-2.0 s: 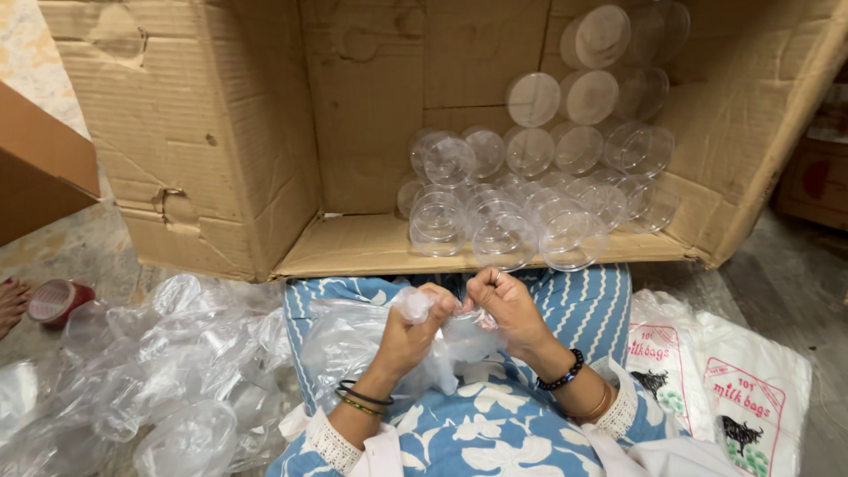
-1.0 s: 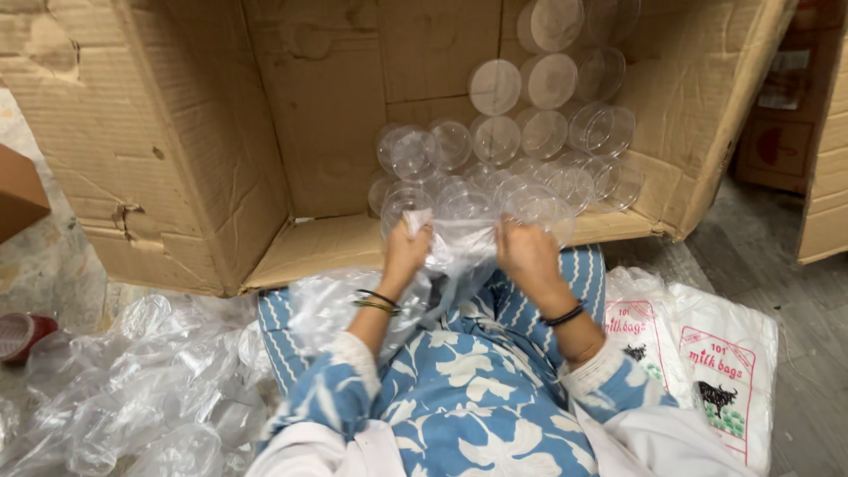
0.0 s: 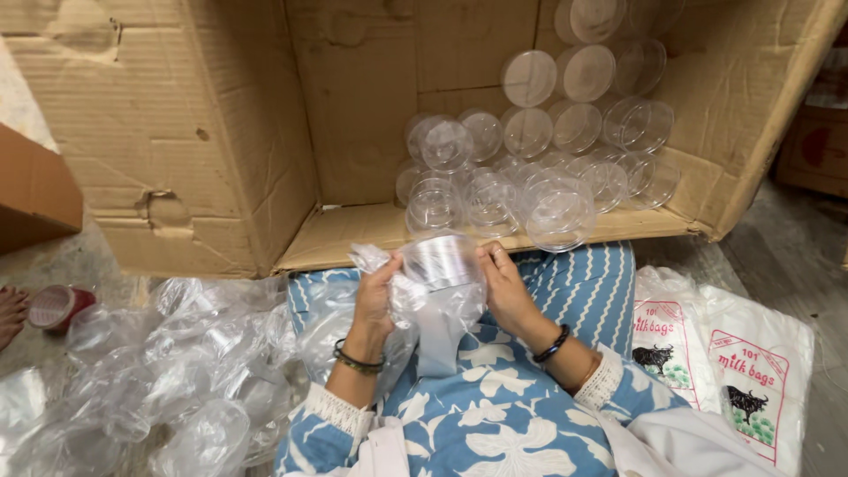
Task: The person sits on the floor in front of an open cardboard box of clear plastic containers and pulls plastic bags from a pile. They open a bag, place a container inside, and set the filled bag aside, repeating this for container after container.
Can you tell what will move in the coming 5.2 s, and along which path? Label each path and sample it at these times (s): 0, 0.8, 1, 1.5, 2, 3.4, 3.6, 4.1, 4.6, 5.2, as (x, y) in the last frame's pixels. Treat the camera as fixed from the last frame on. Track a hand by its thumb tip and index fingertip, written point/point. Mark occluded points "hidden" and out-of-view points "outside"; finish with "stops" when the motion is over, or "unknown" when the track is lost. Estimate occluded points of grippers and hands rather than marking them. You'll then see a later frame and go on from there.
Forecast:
clear plastic bag: (437, 302) (184, 394) (165, 405) hidden hidden hidden hidden hidden hidden hidden
clear plastic bag: hidden hidden hidden (182, 395) (406, 249) (457, 323) (471, 275) (440, 308) (254, 397) hidden
clear round plastic container: (437, 265) (221, 406) (197, 407) hidden hidden hidden hidden hidden hidden hidden
clear round plastic container: (556, 212) (556, 212) (553, 213) (488, 219) (489, 214) (489, 214) (489, 214) (450, 297) (258, 408) hidden
left hand: (397, 256)/(404, 252) (99, 370)/(102, 370) (90, 361)/(90, 362) (105, 347)/(103, 335) (350, 216)/(365, 199) (401, 278)/(411, 288) (424, 236)/(430, 230) (393, 269)/(406, 264) (198, 346)/(188, 351) (266, 265)/(283, 236)
right hand: (479, 250)/(476, 259) (487, 253)/(496, 243) (524, 240)/(562, 190) (471, 253)/(489, 193) (442, 279)/(445, 252) (523, 271)/(520, 263) (533, 225)/(532, 217) (487, 246)/(485, 248) (340, 327)/(341, 323) (359, 312)/(345, 265)

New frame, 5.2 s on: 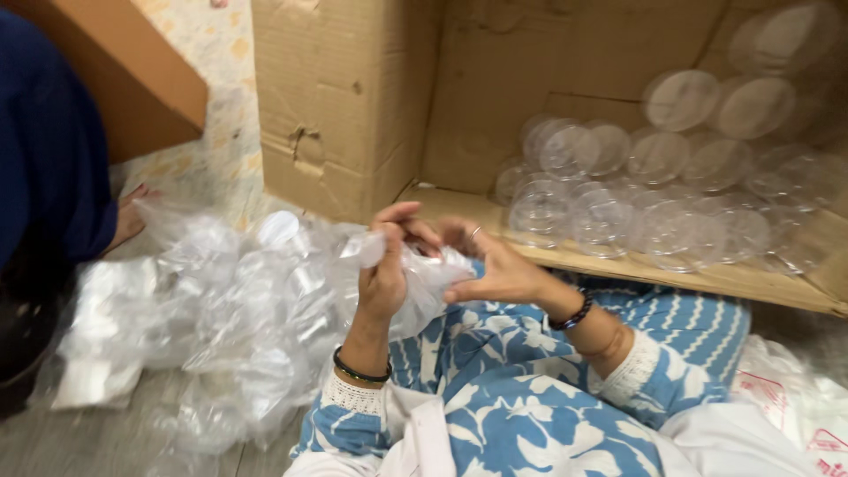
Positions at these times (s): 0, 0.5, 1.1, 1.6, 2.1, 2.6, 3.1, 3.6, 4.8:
clear plastic bag: (421, 285) (452, 282) (509, 298) (513, 317) (528, 326) (494, 274) (446, 313) (421, 327) (293, 277)
clear round plastic container: (541, 212) (541, 212) (541, 212) (541, 212) (541, 212) (529, 213) (460, 285) (425, 300) (291, 277)
left hand: (381, 225)/(400, 202) (456, 211)/(470, 205) (541, 263)/(533, 250) (531, 266)/(528, 284) (472, 296)/(484, 300) (499, 201)/(494, 219) (431, 253)/(437, 262) (386, 277)/(402, 282) (451, 305)/(467, 303)
right hand: (449, 293)/(446, 245) (512, 321)/(529, 272) (568, 259)/(562, 255) (576, 258)/(568, 269) (607, 274)/(596, 273) (561, 219)/(562, 232) (501, 256)/(501, 264) (465, 266)/(463, 270) (349, 265)/(356, 233)

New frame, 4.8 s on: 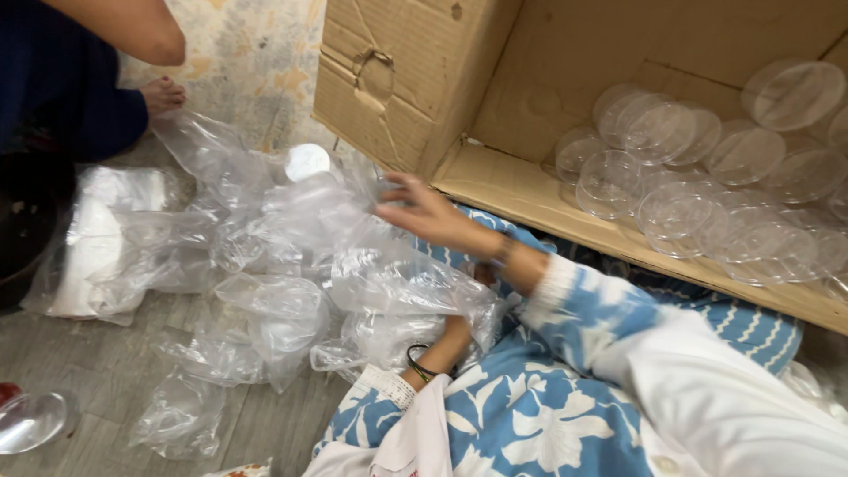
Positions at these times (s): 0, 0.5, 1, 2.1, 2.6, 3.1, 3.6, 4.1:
clear plastic bag: (417, 291) (500, 286) (554, 298) (652, 278) (662, 260) (545, 312) (269, 211) hidden
clear round plastic container: (766, 249) (766, 249) (766, 249) (766, 249) (734, 249) (584, 330) hidden hidden
clear round plastic container: (659, 131) (659, 131) (659, 131) (659, 131) (659, 131) (659, 131) (626, 122) (766, 224)
left hand: (480, 273)/(494, 273) (521, 248)/(541, 248) (641, 276)/(637, 273) (663, 234)/(666, 234) (666, 222)/(653, 224) (551, 253)/(562, 258) (271, 194)/(272, 198) (508, 187)/(502, 167)
right hand: (389, 216)/(395, 180) (611, 293)/(594, 284) (708, 331)/(713, 294) (765, 291)/(763, 279) (744, 258)/(721, 274) (617, 283)/(610, 287) (590, 158)/(608, 99) (703, 239)/(782, 196)

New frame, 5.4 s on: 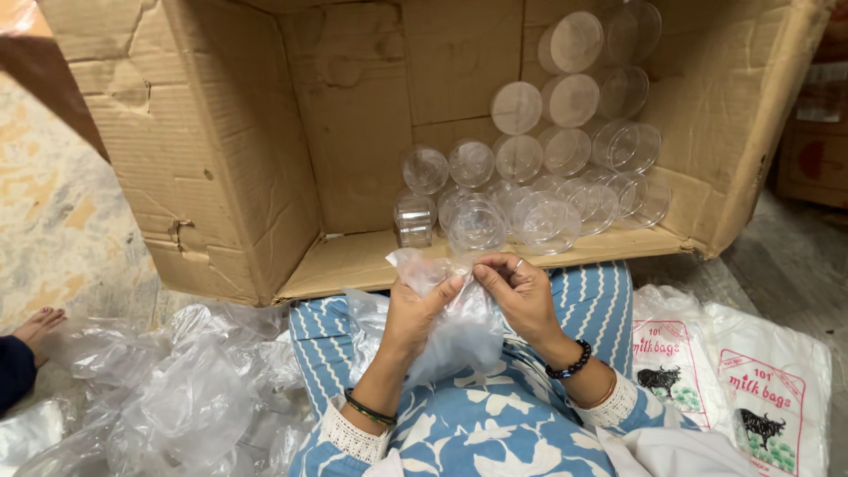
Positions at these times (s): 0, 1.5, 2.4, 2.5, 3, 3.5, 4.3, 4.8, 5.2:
clear plastic bag: (448, 325) (456, 317) (218, 404) (209, 414) (191, 402) stops
clear plastic bag: hidden hidden hidden hidden (312, 298) (430, 295) (439, 321) (426, 319) (421, 325)
clear round plastic container: (477, 228) (463, 284) (215, 409) hidden hidden hidden hidden hidden hidden
clear round plastic container: (415, 221) (415, 221) (450, 223) (479, 229) stops
left hand: (453, 283)/(447, 271) (430, 263)/(437, 265) (178, 391)/(173, 401) (140, 401)/(133, 408) (375, 319)/(358, 299) (421, 245)/(401, 237) (434, 276)/(408, 256) (425, 290)/(409, 252) (457, 288)/(443, 281)
right hand: (481, 273)/(478, 271) (505, 248)/(500, 256) (459, 236)/(460, 195) (492, 236)/(489, 199) (407, 318)/(385, 242) (485, 351)/(482, 338) (468, 403)/(459, 392) (476, 282)/(474, 274) (490, 283)/(486, 279)

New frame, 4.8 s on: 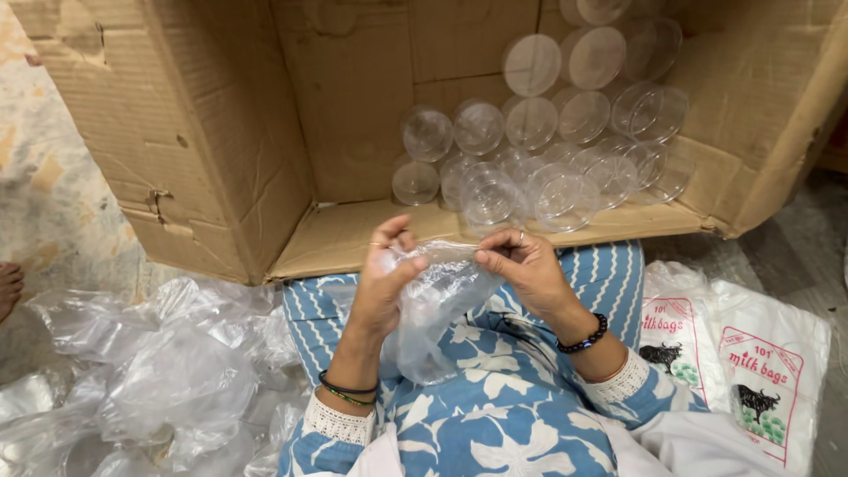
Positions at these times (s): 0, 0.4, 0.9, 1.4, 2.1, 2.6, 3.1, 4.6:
clear plastic bag: (431, 302) (426, 308) (427, 318) (447, 317) (430, 252) (283, 357) (200, 358) hidden
clear round plastic container: (492, 203) (492, 203) (492, 203) (492, 203) (443, 240) (290, 363) hidden hidden
clear round plastic container: (428, 134) (428, 134) (428, 134) (428, 134) (428, 134) (428, 134) (431, 131) (405, 167)
clear round plastic container: (478, 127) (478, 127) (478, 127) (478, 127) (478, 127) (478, 127) (478, 127) (561, 217)
left hand: (429, 269)/(411, 227) (462, 266)/(447, 259) (467, 261)/(462, 280) (460, 271)/(472, 286) (448, 227)/(453, 226) (219, 367)/(224, 374) (297, 253)/(281, 240) (386, 171)/(377, 163)
right hand: (482, 259)/(480, 251) (497, 261)/(492, 256) (495, 269)/(491, 267) (509, 259)/(505, 265) (515, 212)/(510, 221) (399, 177)/(401, 162) (424, 157)/(413, 100) (585, 231)/(606, 191)

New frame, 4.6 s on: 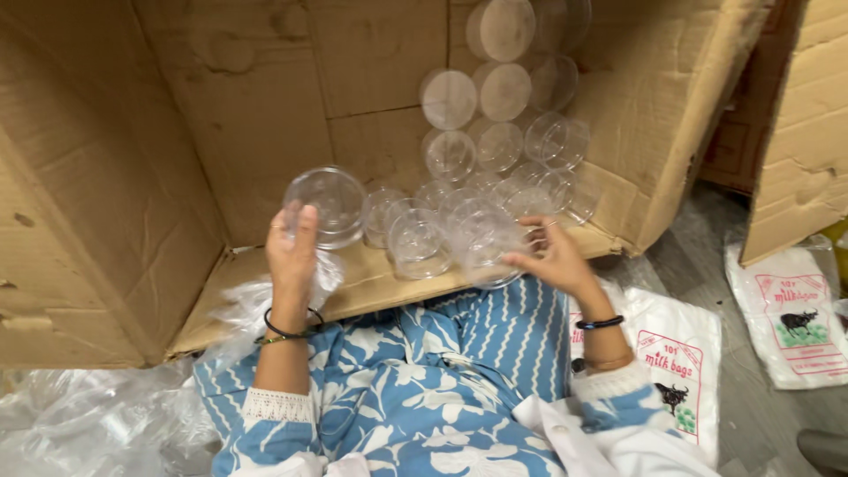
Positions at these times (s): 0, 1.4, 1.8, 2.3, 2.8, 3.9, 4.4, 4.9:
clear plastic bag: (272, 302) (398, 323) (390, 324) (400, 335) (423, 381) (346, 390) (144, 421) hidden
clear round plastic container: (488, 245) (483, 250) (483, 250) (483, 250) (483, 250) (365, 368) hidden hidden
clear round plastic container: (449, 99) (449, 99) (449, 99) (449, 99) (449, 99) (449, 99) (445, 88) (426, 245)
left hand: (304, 213)/(294, 203) (401, 288)/(404, 287) (411, 297)/(401, 295) (418, 308)/(415, 304) (366, 346)/(373, 363) (344, 325)/(360, 327) (92, 407)/(90, 409) (160, 401)/(103, 378)
right hand: (511, 257)/(527, 216) (429, 320)/(418, 295) (441, 290)/(441, 284) (441, 299)/(434, 294) (488, 316)/(480, 306) (414, 292)/(408, 299) (411, 118)/(420, 70) (433, 265)/(436, 193)

